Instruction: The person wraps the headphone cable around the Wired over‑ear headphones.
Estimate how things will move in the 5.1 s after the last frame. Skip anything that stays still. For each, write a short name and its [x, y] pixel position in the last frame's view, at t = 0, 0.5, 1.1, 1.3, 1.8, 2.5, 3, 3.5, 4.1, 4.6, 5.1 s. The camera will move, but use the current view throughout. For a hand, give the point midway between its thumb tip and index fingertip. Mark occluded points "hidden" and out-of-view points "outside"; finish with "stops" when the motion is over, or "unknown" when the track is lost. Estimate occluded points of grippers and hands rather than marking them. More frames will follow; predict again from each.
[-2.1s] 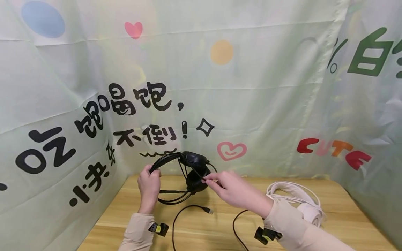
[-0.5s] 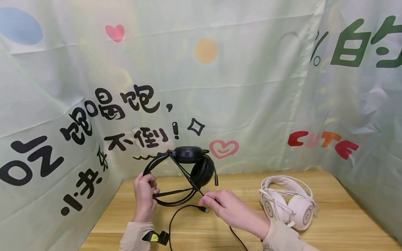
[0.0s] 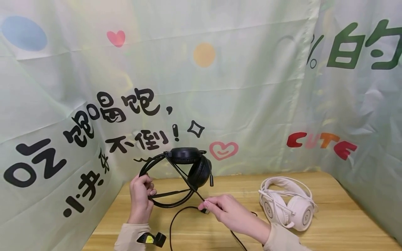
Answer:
black wired over-ear headphones: [178, 175] [178, 174] [176, 174] [177, 173] [179, 173] [181, 173] [180, 174] [185, 177] [187, 185] [192, 192] [197, 203]
left hand: [151, 183] [150, 181] [149, 181] [148, 181] [151, 182] [151, 182] [150, 182] [155, 182] [154, 185] [159, 187] [167, 190]
right hand: [203, 208] [207, 212] [212, 213] [212, 215] [211, 216] [214, 215] [218, 214] [227, 214] [230, 210] unknown

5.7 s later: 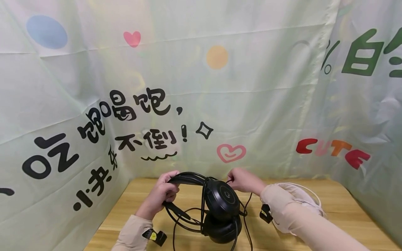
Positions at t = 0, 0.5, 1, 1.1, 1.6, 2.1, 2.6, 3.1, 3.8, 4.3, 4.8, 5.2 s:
black wired over-ear headphones: [207, 206] [209, 203] [205, 205] [204, 203] [198, 197] [195, 190] [193, 183] [194, 180] [193, 177] [196, 177] stops
left hand: [180, 190] [183, 189] [184, 189] [184, 188] [184, 183] [181, 178] [178, 172] [175, 171] [172, 169] [172, 173] [174, 174] [173, 178]
right hand: [235, 185] [228, 178] [227, 167] [227, 166] [225, 159] [220, 160] [217, 165] [215, 170] [212, 181] [212, 193] [209, 203] [209, 207]

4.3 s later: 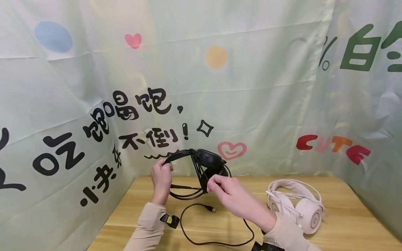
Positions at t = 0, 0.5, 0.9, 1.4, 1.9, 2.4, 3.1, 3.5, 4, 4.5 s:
black wired over-ear headphones: [196, 173] [199, 173] [199, 173] [200, 173] [197, 171] [195, 169] [193, 170] [192, 168] [193, 167] [187, 166]
left hand: [173, 170] [175, 171] [174, 174] [174, 176] [172, 177] [170, 177] [168, 176] [168, 175] [168, 175] [159, 175]
right hand: [211, 188] [208, 198] [208, 202] [209, 207] [215, 213] [220, 220] [226, 220] [228, 220] [232, 221] [235, 220]

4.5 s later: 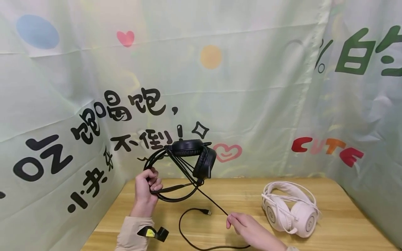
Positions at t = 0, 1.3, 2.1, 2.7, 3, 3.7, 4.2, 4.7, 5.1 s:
black wired over-ear headphones: [182, 169] [188, 185] [192, 199] [190, 201] [189, 199] [184, 193] [186, 189] [186, 187] [182, 183]
left hand: [153, 179] [153, 184] [161, 188] [164, 189] [164, 185] [170, 179] [174, 176] [173, 176] [170, 172]
right hand: [231, 225] [233, 197] [229, 186] [233, 171] [231, 166] [222, 158] [217, 160] stops

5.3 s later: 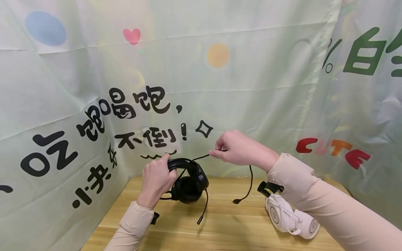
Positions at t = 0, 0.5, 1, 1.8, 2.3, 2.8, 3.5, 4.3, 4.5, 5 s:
black wired over-ear headphones: [185, 181] [185, 179] [183, 173] [183, 173] [184, 173] [187, 172] [187, 170] [189, 172] [189, 173] [185, 174]
left hand: [171, 170] [170, 168] [167, 165] [159, 168] [158, 174] [159, 178] [162, 179] [163, 180] [163, 180] [157, 181]
right hand: [220, 158] [220, 159] [226, 162] [222, 189] [232, 211] [232, 226] [229, 229] [233, 223] [234, 224] [245, 220]

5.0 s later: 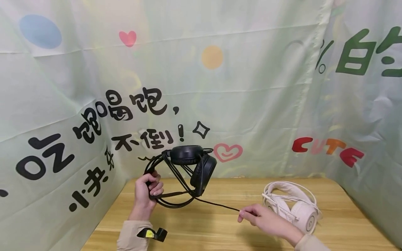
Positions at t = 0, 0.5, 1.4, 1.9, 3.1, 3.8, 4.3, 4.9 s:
black wired over-ear headphones: [183, 175] [185, 188] [201, 211] [208, 214] [214, 218] stops
left hand: [155, 182] [155, 186] [174, 195] [182, 198] [187, 199] [190, 199] stops
right hand: [242, 219] [249, 206] [250, 186] [246, 181] [228, 179] [216, 182] [222, 183] [221, 187]

